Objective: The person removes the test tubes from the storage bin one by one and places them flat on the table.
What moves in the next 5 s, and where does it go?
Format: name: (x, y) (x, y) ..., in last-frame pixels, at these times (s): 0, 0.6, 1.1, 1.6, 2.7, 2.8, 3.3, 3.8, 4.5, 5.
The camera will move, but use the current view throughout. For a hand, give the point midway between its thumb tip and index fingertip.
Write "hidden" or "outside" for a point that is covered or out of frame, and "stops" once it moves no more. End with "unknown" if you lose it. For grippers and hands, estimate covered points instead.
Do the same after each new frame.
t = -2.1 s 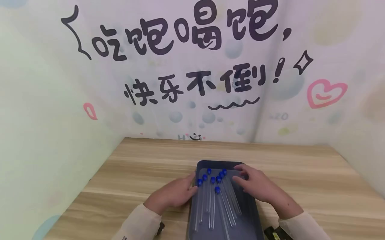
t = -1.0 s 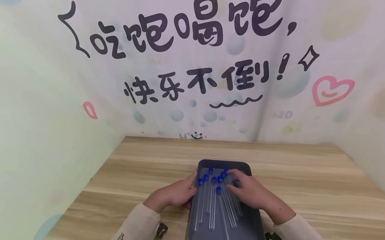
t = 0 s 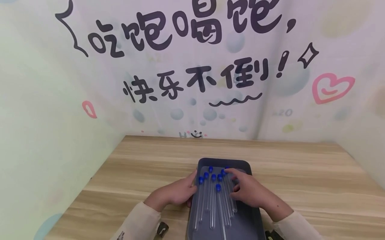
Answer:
clear test tube with blue cap: (230, 191) (231, 191) (230, 192) (231, 192) (232, 175) (233, 174) (242, 170) (252, 170) (256, 180) (257, 184)
right hand: (226, 183) (225, 185) (224, 186) (224, 185) (231, 164) (232, 162) (242, 156) (251, 157) (252, 169) (252, 172)

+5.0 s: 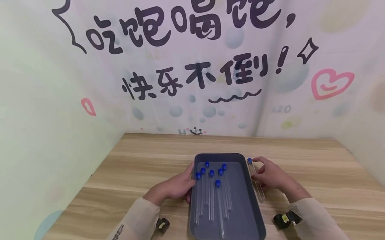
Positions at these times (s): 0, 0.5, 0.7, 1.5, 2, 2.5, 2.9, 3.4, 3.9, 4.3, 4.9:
right hand: (251, 169) (252, 167) (252, 162) (242, 156) (229, 152) (220, 160) (222, 166) (222, 170) (219, 172) stops

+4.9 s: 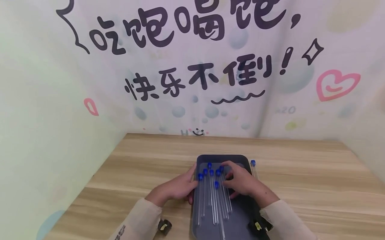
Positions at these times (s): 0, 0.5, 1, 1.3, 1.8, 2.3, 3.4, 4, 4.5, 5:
clear test tube with blue cap: (226, 190) (224, 190) (223, 190) (223, 190) (222, 190) (223, 190) (223, 186) (223, 185) (225, 182) (228, 179)
right hand: (220, 174) (219, 174) (218, 175) (218, 175) (217, 175) (217, 174) (217, 170) (218, 168) (220, 166) (223, 162)

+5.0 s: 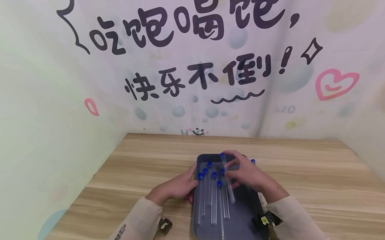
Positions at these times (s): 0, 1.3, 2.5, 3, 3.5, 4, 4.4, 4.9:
clear test tube with blue cap: (228, 178) (251, 176) (261, 174) (263, 178) (263, 181) stops
right hand: (223, 161) (246, 159) (256, 160) (258, 164) (257, 167) stops

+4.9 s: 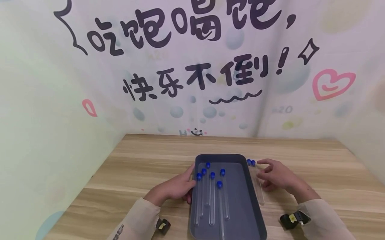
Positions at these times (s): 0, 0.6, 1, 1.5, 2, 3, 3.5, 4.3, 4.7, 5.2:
right hand: (256, 169) (252, 164) (249, 162) (244, 161) (234, 162) (216, 168) (217, 172) (217, 174) stops

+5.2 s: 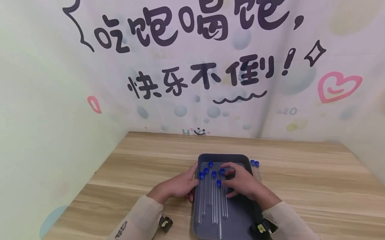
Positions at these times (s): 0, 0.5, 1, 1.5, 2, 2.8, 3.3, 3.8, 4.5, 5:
clear test tube with blue cap: (224, 195) (223, 195) (222, 194) (221, 194) (220, 194) (219, 194) (221, 188) (225, 183) (248, 181) (256, 178)
right hand: (220, 175) (219, 176) (218, 178) (217, 179) (215, 179) (215, 179) (217, 172) (221, 167) (242, 162) (251, 162)

